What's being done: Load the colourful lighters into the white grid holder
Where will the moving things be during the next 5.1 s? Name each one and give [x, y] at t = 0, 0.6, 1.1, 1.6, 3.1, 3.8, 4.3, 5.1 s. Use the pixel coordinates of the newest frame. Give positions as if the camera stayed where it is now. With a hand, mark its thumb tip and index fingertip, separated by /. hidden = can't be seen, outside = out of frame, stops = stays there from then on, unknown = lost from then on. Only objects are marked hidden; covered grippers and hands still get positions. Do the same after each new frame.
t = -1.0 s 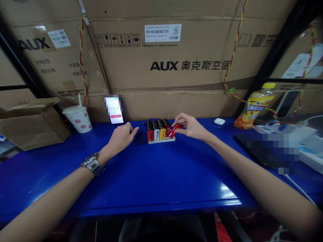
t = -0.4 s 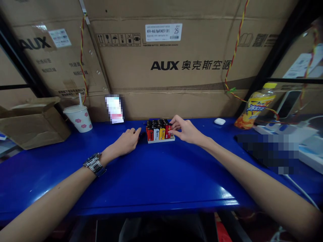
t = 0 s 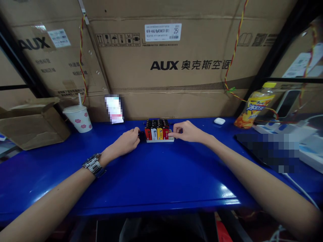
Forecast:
blue lighter: hidden [178, 127] [182, 119] hidden [183, 112] [185, 111] [183, 112] [181, 114]
blue lighter: [140, 134] [138, 126] [139, 127] [139, 125] [137, 127] stops
left hand: [138, 136]/[140, 134] [139, 128]/[141, 118] [145, 129]/[143, 121] [140, 126]/[143, 119] [139, 126]/[143, 120] [139, 126]/[139, 124] stops
right hand: [169, 134]/[176, 135] [178, 128]/[179, 125] [178, 119]/[182, 122] unknown

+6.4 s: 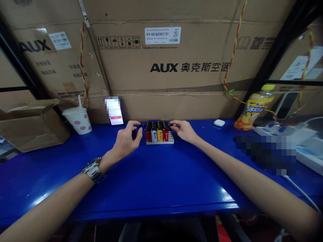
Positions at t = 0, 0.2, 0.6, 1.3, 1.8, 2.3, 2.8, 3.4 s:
blue lighter: [137, 130] [137, 131] [139, 131] [140, 132] [151, 137] [156, 134] [174, 122] [171, 128]
left hand: [141, 129]/[141, 124] [141, 130]/[141, 126] [143, 131]/[142, 127] [144, 132]/[144, 128] [145, 137]/[148, 133] [153, 138]/[149, 130] [146, 134]/[145, 129] [148, 137]/[148, 131]
right hand: [171, 126]/[168, 124] [172, 122]/[170, 122] [170, 122]/[169, 126] [171, 125]/[166, 124] [158, 134]/[158, 136] [160, 131]/[160, 130] [177, 117]/[181, 115] [171, 126]/[174, 119]

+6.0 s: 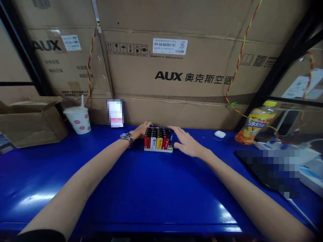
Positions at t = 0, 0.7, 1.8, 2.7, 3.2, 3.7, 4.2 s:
white grid holder: [158, 149] [158, 149] [155, 137] stops
blue lighter: hidden hidden hidden [163, 139] [165, 147] [168, 137] hidden
blue lighter: hidden hidden hidden [152, 144] [146, 138] [143, 140] [142, 140]
right hand: [174, 144]/[167, 127] [169, 154]/[170, 123] [170, 139]/[168, 137] [168, 137]/[168, 134] [164, 142]/[163, 136] [164, 137]/[164, 139] unknown

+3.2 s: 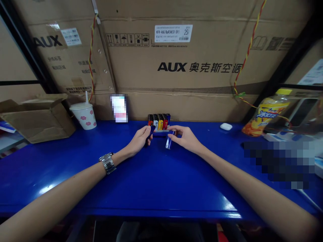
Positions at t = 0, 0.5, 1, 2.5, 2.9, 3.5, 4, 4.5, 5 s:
blue lighter: [170, 140] [173, 130] hidden [170, 119] [169, 123] hidden hidden hidden hidden
blue lighter: [151, 132] [148, 133] [147, 134] [148, 134] [149, 134] [176, 118] [170, 122] stops
blue lighter: [160, 136] [160, 136] [160, 136] [160, 136] [160, 136] [160, 136] [157, 138] [152, 134] [146, 132]
left hand: [152, 125]/[154, 133] [157, 130]/[149, 141] [154, 135]/[150, 141] [155, 138]/[150, 140] [156, 137]/[151, 139] [157, 140]/[156, 130] [160, 144]/[161, 138] [153, 126]/[152, 137] [153, 133]/[147, 138]

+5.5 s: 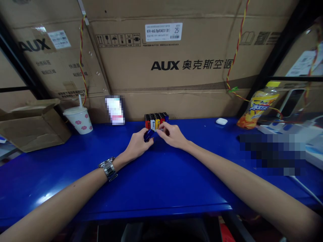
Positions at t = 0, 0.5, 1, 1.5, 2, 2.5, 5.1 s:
white grid holder: [157, 130] [157, 130] [157, 130] [157, 130] [157, 130] [157, 138] [164, 123]
blue lighter: [149, 134] [171, 117] [167, 122] [166, 122] [167, 123] hidden hidden
bunch of colourful lighters: [156, 121] [156, 121] [156, 121] [156, 121] [156, 121] [158, 132] [166, 137]
left hand: [152, 138]/[151, 136] [154, 137]/[151, 129] [154, 137]/[153, 131] [154, 138]/[154, 132] [167, 118]/[167, 108] [177, 119]/[167, 111] [155, 124]/[158, 125]
right hand: [158, 131]/[159, 130] [174, 114]/[175, 117] [170, 123]/[169, 114] [171, 129]/[166, 114] [174, 127]/[173, 114] [176, 126]/[175, 114] [171, 113]/[165, 115]

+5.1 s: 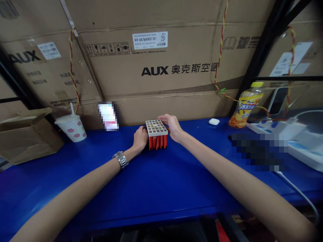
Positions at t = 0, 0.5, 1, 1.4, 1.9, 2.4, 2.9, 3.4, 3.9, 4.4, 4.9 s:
white grid holder: [156, 127] [155, 128] [156, 126] [155, 124] [155, 124] [154, 121] [149, 124] [153, 127] [151, 117] [119, 143] [144, 153]
left hand: [148, 128]/[151, 129] [146, 122]/[155, 123] unknown
right hand: [162, 117]/[156, 119] [161, 119]/[157, 116] [160, 119]/[158, 114] [161, 117]/[157, 112] [160, 117]/[157, 112] [160, 114]/[157, 108] [153, 117]/[152, 110] [155, 118]/[154, 113] [154, 115]/[156, 105] [150, 160]/[146, 153] [158, 154]/[154, 141]

